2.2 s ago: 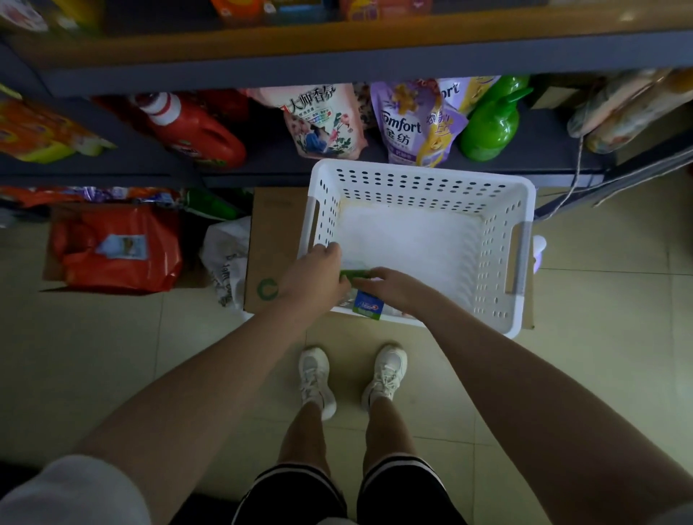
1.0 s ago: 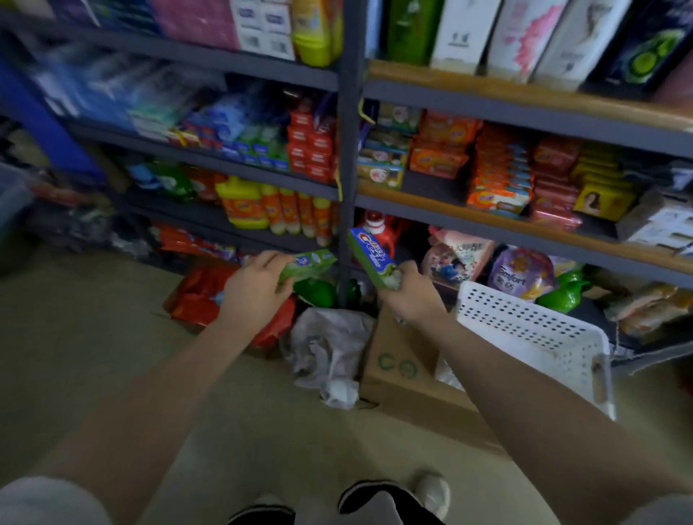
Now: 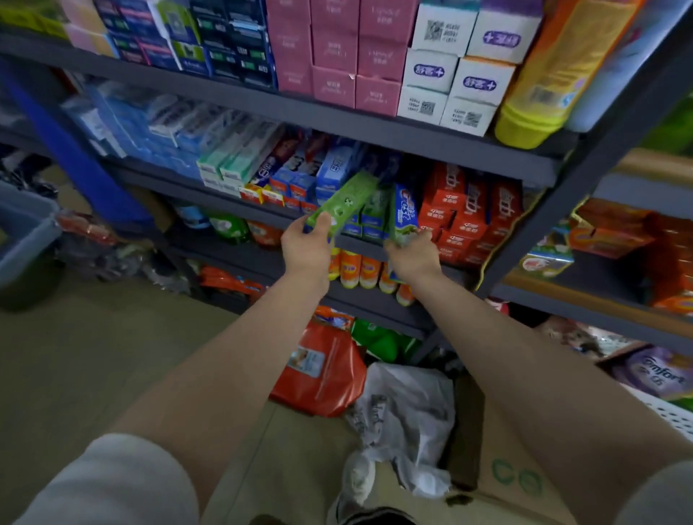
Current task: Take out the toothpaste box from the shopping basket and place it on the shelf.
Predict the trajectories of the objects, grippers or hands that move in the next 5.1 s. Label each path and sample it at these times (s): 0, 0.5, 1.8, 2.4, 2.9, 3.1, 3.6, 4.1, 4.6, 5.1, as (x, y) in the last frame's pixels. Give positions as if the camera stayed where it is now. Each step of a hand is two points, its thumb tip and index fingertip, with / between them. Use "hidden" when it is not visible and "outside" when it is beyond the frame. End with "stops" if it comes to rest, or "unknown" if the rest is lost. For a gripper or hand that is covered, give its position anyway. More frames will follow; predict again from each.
green and blue toothpaste box: (345, 202) (359, 190) (359, 177) stops
green and blue toothpaste box: (404, 214) (394, 218) (380, 192) (380, 192) (380, 192) (380, 192) (380, 192) (380, 192) hidden hidden
green and blue toothpaste box: hidden hidden (675, 518) outside outside outside (651, 462) (393, 220) (372, 191) (375, 175)
left hand: (324, 215)/(319, 220) (343, 201)/(338, 227) (460, 352)/(457, 344) (614, 465)/(602, 458) (560, 443)/(551, 435) (564, 453)/(551, 443) (454, 410)/(446, 381) (276, 271)/(281, 259) (316, 229)/(317, 225) (304, 222)/(310, 216)
right hand: (385, 237)/(413, 238) (381, 262)/(405, 235) (572, 424)/(579, 421) (662, 508)/(668, 499) outside outside (637, 482)/(652, 431) (399, 249)/(428, 239) (356, 242)/(376, 195) (340, 214)/(351, 181)

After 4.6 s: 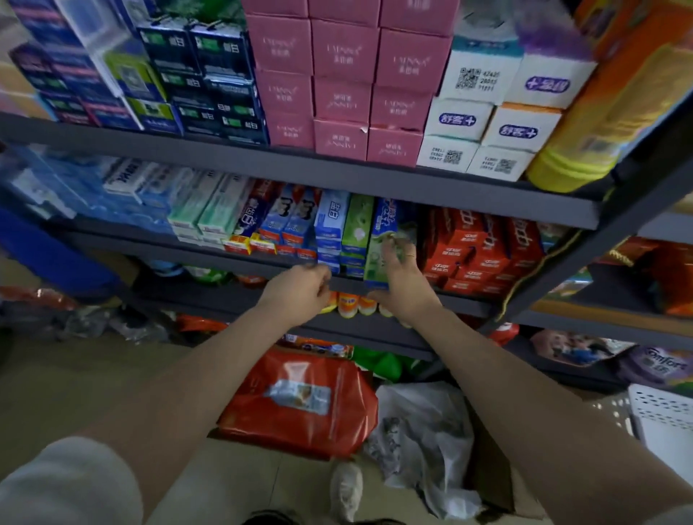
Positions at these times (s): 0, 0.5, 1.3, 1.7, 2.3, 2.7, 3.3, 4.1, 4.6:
green and blue toothpaste box: (384, 238) (384, 220) (384, 228) (391, 228) (387, 222) (385, 223) (391, 220) (389, 219) (387, 215)
left hand: (325, 286)/(324, 279) (309, 277)/(313, 268) (315, 232)/(332, 204) (318, 233)/(333, 208) (316, 262)/(323, 228) (316, 259)/(325, 228) (328, 248)/(339, 218) (328, 249)/(320, 235) (333, 243)/(325, 193)
right hand: (370, 292)/(383, 237) (346, 260)/(351, 222) (350, 246)/(369, 243) (362, 285)/(369, 257) (376, 271)/(374, 238) (373, 279)/(372, 250) (375, 265)/(379, 239) (367, 274)/(370, 239) (345, 241)/(361, 209)

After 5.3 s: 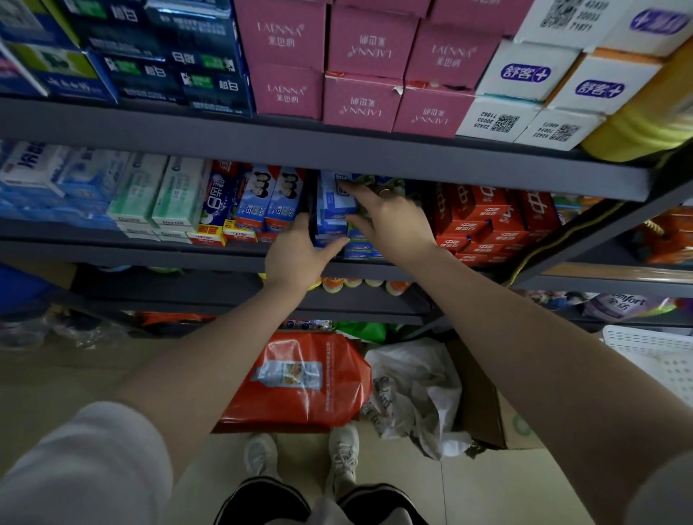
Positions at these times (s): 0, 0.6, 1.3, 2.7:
green and blue toothpaste box: (364, 184) (364, 184) (364, 184) (361, 200)
left hand: (344, 233)/(311, 218) (347, 233)/(310, 218) (336, 234)/(303, 220) (330, 225)/(302, 221)
right hand: (347, 213)/(344, 176) (348, 205)/(339, 173) (378, 207)/(344, 168) (371, 249)/(366, 215)

